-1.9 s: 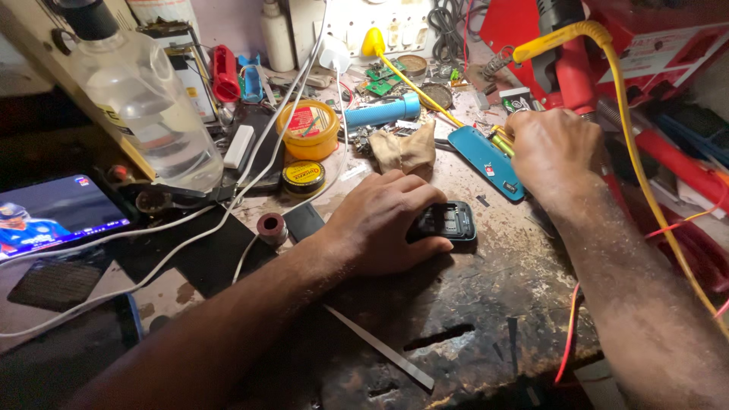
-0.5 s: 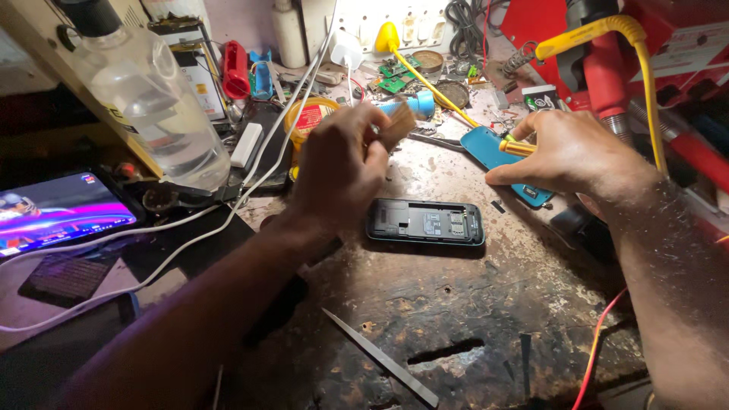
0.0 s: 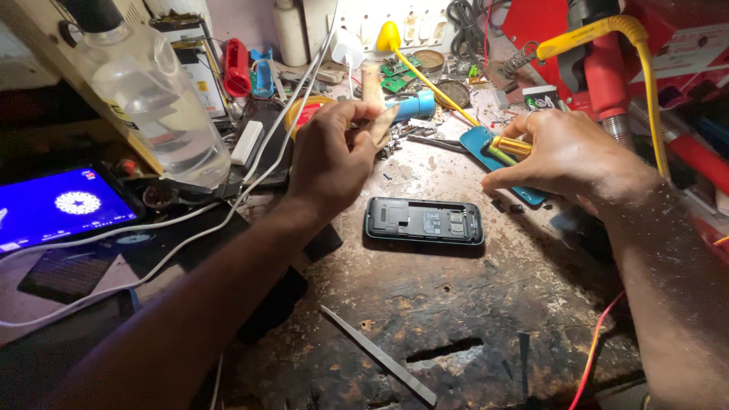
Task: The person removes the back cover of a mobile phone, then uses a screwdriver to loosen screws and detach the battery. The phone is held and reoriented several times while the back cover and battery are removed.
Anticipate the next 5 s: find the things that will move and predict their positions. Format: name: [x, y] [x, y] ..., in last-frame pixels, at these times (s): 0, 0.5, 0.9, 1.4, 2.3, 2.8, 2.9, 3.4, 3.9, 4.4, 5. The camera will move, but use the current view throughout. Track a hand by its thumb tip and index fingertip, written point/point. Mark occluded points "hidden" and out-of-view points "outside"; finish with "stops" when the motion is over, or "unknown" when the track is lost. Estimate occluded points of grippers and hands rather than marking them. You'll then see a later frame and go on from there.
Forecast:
black mobile phone with open back: [424, 222] [424, 222] [424, 222] [425, 222] [430, 245] [446, 267] [448, 267] [430, 258] [419, 250] [426, 248] [425, 250]
yellow-handled screwdriver: [516, 146] [534, 141] [540, 126] [531, 127] [505, 150] [451, 174] [463, 157] [498, 189] [489, 208] [497, 209] [499, 181]
teal phone back cover: [505, 166] [505, 166] [505, 166] [505, 166] [487, 161] [428, 191] stops
crumpled beige cloth: [375, 105] [384, 103] [391, 115] stops
slim lime-green tool: [502, 156] [501, 152] hidden hidden hidden [522, 137] stops
left hand: [365, 131]/[372, 113] [389, 167]/[406, 122] [382, 149]/[377, 135] [448, 237]/[426, 206] [421, 280]/[432, 232] [435, 303]/[442, 252] [437, 301]/[445, 251] [429, 293]/[433, 239] [421, 284]/[413, 232] [433, 281]/[423, 229] [431, 285]/[423, 230]
right hand: [490, 187]/[508, 160] [515, 172]/[524, 149] [535, 148]/[528, 129] [519, 145]/[529, 140] [482, 183]/[493, 154] [434, 211]/[425, 164] [447, 190]/[440, 158] [492, 222]/[492, 209] [493, 229]/[497, 210] [503, 221]/[495, 195] [486, 209]/[477, 209]

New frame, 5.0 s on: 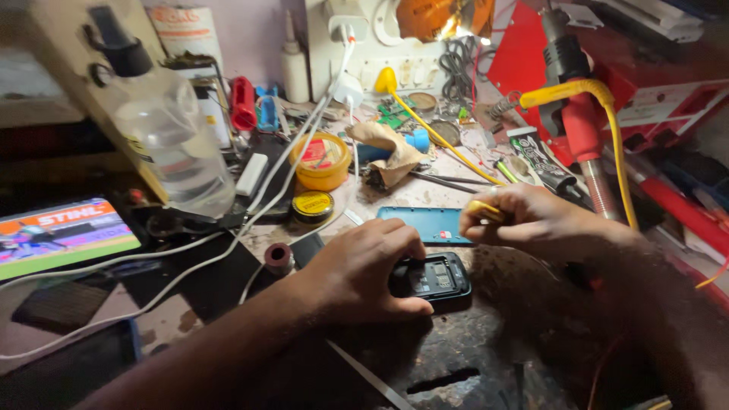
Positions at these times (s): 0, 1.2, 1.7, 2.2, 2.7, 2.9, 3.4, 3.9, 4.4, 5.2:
yellow-handled screwdriver: [487, 213] [506, 178] [511, 168] [499, 186] [491, 192] [491, 193] [494, 206] [488, 208] [492, 211] [477, 205]
left hand: [425, 314]/[416, 259] [431, 323]/[422, 257] [455, 327]/[457, 252] [448, 324]/[442, 257] [451, 323]/[444, 261] [450, 324]/[446, 260] [449, 319]/[428, 281] [439, 317]/[424, 280] stops
right hand: [476, 239]/[467, 239] [494, 196]/[488, 164] [499, 196]/[511, 119] [484, 215]/[494, 152] [482, 220]/[486, 162] [478, 218]/[481, 159] [490, 221]/[473, 158] [482, 225]/[469, 160] [485, 229]/[466, 157] [484, 218]/[470, 166]

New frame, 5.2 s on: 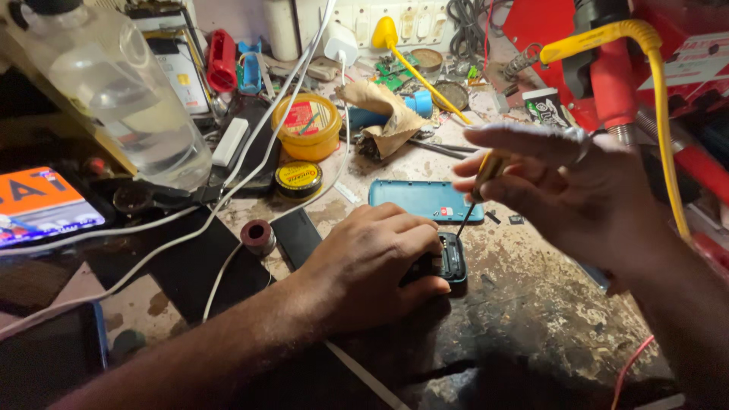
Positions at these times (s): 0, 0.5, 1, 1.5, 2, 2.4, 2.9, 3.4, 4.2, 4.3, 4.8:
black mobile phone with open back: [421, 261] [416, 260] [418, 260] [422, 238] [436, 291] [440, 292] [439, 293] stops
yellow-handled screwdriver: [484, 179] [473, 177] [495, 158] [495, 186] [482, 200] [490, 187] [481, 201] [527, 154] [550, 191] [546, 194] [536, 202]
left hand: [441, 296]/[426, 257] [440, 294]/[424, 255] [440, 294]/[425, 253] [445, 267]/[426, 209] [451, 248]/[457, 230] [454, 251]/[461, 226] [453, 251]/[459, 226] [449, 256]/[461, 212] [452, 258]/[468, 229] [451, 258]/[467, 229] [455, 255]/[471, 226]
right hand: [491, 193]/[478, 135] [471, 205]/[464, 138] [496, 187]/[523, 105] [480, 210]/[481, 202] [478, 220]/[476, 192] [472, 211]/[469, 208] [466, 224]/[461, 220] [521, 177]/[513, 147] [549, 212]/[608, 138] [543, 207]/[602, 137] [520, 222]/[575, 145]

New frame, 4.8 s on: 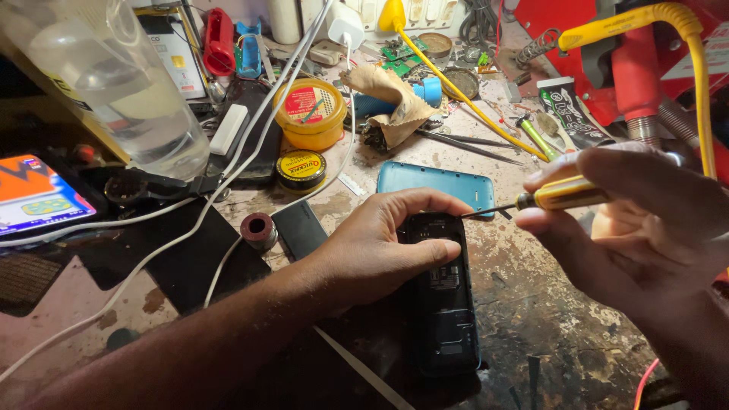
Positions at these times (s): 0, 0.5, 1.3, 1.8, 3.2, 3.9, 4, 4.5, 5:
black mobile phone with open back: [442, 294] [438, 291] [435, 294] [436, 293] [433, 288] [443, 277] [443, 265] [449, 239] [452, 258]
yellow-handled screwdriver: [549, 197] [551, 185] [530, 177] [524, 173] [506, 167] [485, 196] [493, 173] [526, 153] [507, 165]
left hand: [461, 250]/[478, 220] [455, 250]/[463, 217] [447, 253]/[458, 226] [446, 252]/[455, 227] [446, 248]/[449, 217] [428, 279]/[416, 253] [435, 269]/[413, 254] [462, 248]/[444, 189] [454, 234]/[452, 205]
right hand: [531, 217]/[595, 137] [560, 194]/[586, 113] [529, 183]/[539, 111] [517, 191]/[534, 110] [497, 180]/[491, 170] [480, 212]/[478, 190] [491, 189]/[486, 176] [502, 169]/[494, 175] [483, 184]/[478, 191]

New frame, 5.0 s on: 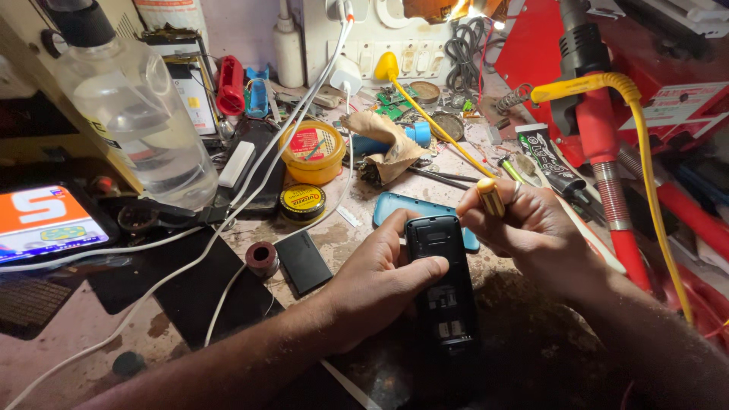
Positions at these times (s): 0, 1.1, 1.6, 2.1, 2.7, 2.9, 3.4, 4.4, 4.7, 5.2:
black mobile phone with open back: [442, 287] [436, 305] [442, 316] [441, 319] [435, 319] [427, 320] [422, 320] [423, 326] [422, 327] [417, 324]
yellow-handled screwdriver: [492, 199] [479, 220] [571, 190] [538, 205] [520, 207] [518, 209] [511, 206] [517, 210] [508, 209] [488, 215]
left hand: [444, 264]/[441, 235] [443, 261]/[449, 236] [447, 267]/[458, 247] [450, 274]/[462, 255] [444, 275]/[453, 253] [442, 276]/[450, 255] [436, 276]/[444, 257] stops
right hand: [470, 216]/[466, 223] [459, 239]/[449, 228] [571, 198]/[612, 143] [539, 219]/[607, 153] [539, 213]/[553, 155] [523, 211]/[527, 154] [509, 215]/[515, 152] [516, 215]/[526, 141] [513, 222]/[525, 141] [476, 241]/[491, 166]

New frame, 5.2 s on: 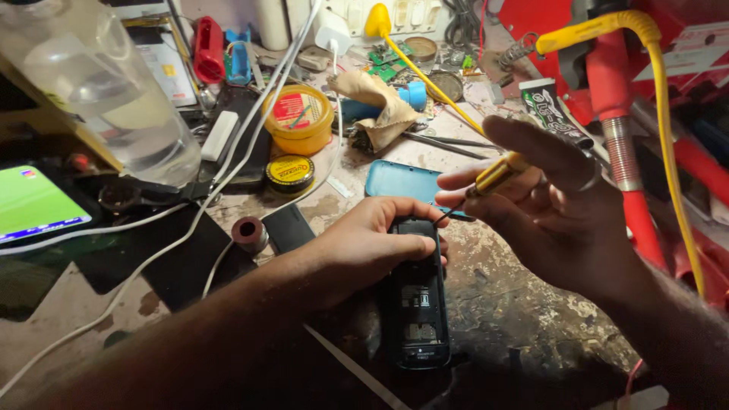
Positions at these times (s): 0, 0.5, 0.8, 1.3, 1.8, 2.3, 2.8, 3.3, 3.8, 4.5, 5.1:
black mobile phone with open back: [417, 293] [416, 288] [404, 283] [403, 278] [410, 277] stops
yellow-handled screwdriver: [487, 181] [549, 118] [492, 178] [472, 193] [477, 193] [467, 212] [573, 143] [544, 170] [541, 171] [533, 182] [526, 184]
left hand: [431, 246]/[446, 229] [429, 239]/[423, 213] [441, 247]/[437, 226] [426, 247]/[420, 227] [444, 256]/[447, 235] [447, 258]/[453, 238] [440, 249]/[453, 235] [437, 249]/[455, 237] [439, 249]/[455, 235] [445, 251]/[460, 236] [443, 254]/[457, 223]
right hand: [476, 209]/[491, 128] [515, 147]/[561, 64] [476, 194]/[470, 186] [459, 208]/[462, 190] [461, 212]/[457, 203] [457, 223]/[448, 207] [562, 132]/[570, 100] [532, 197]/[573, 116] [524, 193]/[558, 115] [536, 200]/[568, 117] [540, 208]/[558, 127]

